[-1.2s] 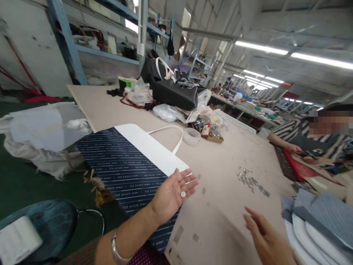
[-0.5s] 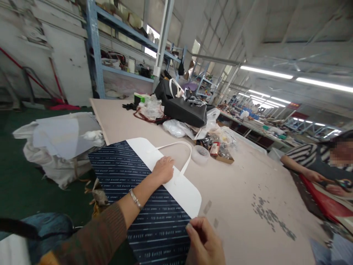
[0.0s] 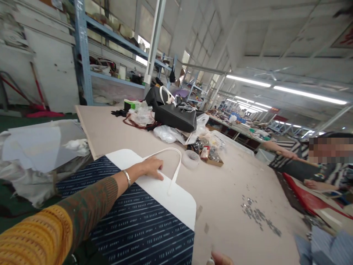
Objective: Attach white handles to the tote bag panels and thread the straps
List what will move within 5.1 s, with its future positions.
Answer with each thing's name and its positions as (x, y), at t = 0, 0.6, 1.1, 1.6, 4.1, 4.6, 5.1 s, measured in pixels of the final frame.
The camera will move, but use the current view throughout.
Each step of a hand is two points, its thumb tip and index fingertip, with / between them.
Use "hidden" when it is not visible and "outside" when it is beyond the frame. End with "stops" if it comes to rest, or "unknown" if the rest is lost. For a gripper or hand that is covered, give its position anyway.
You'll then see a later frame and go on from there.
navy and white tote bag panel with handle: (135, 210) outside outside outside (189, 258) (189, 261) (185, 259)
small metal washer: hidden hidden hidden hidden hidden (230, 238) (213, 248)
left hand: (161, 179)/(161, 170) (208, 242)/(200, 234) outside/(192, 262) outside outside outside outside

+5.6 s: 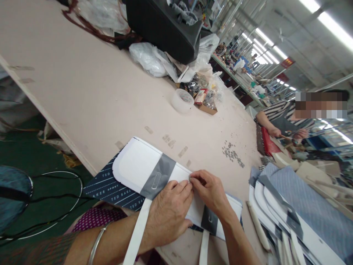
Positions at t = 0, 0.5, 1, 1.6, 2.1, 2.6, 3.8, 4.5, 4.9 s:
navy and white tote bag panel with handle: (163, 189) (163, 189) (162, 188) (152, 185) (162, 184) (163, 180) (164, 188) (162, 186) (161, 186)
white-handled setting tool: (258, 226) (258, 226) (258, 226) (258, 226) (260, 224) (242, 192) (208, 180) (211, 181) (211, 178)
left hand: (196, 223)/(195, 191) (195, 222)/(195, 192) (195, 221)/(195, 191) (188, 213)/(194, 187) (188, 207)/(196, 186) (189, 204)/(196, 183) (196, 214)/(193, 182) (195, 213)/(194, 183) (193, 207)/(194, 180)
right hand: (193, 178)/(190, 179) (194, 179)/(190, 179) (193, 176)/(191, 179) (221, 174)/(217, 171) (262, 214)/(261, 213) (274, 184)/(266, 190) (232, 169)/(227, 175) (238, 168)/(230, 173) (208, 166)/(202, 176)

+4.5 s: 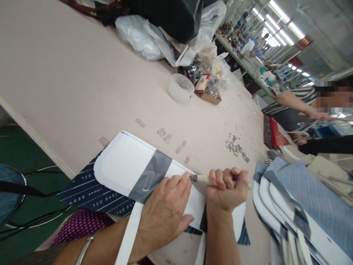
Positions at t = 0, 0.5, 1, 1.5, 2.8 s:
navy and white tote bag panel with handle: (157, 186) (156, 186) (156, 187) (156, 186) (179, 176)
white-handled setting tool: (212, 181) (212, 181) (193, 154) (204, 168) (203, 135)
left hand: (193, 217)/(193, 182) (191, 210)/(193, 180) (191, 215)/(187, 192) (190, 211)/(188, 194) unknown
right hand: (246, 169)/(235, 174) (209, 167)/(201, 179) (176, 138)/(174, 152) (202, 148)/(195, 163) (203, 230)/(204, 207)

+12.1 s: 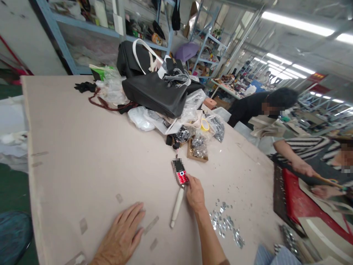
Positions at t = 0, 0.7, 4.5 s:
red keypad mobile phone: (180, 172) (181, 171) (219, 188)
left hand: (139, 225)/(145, 212) (139, 225)/(145, 213) outside
right hand: (192, 185)/(186, 174) (187, 179)/(191, 169) unknown

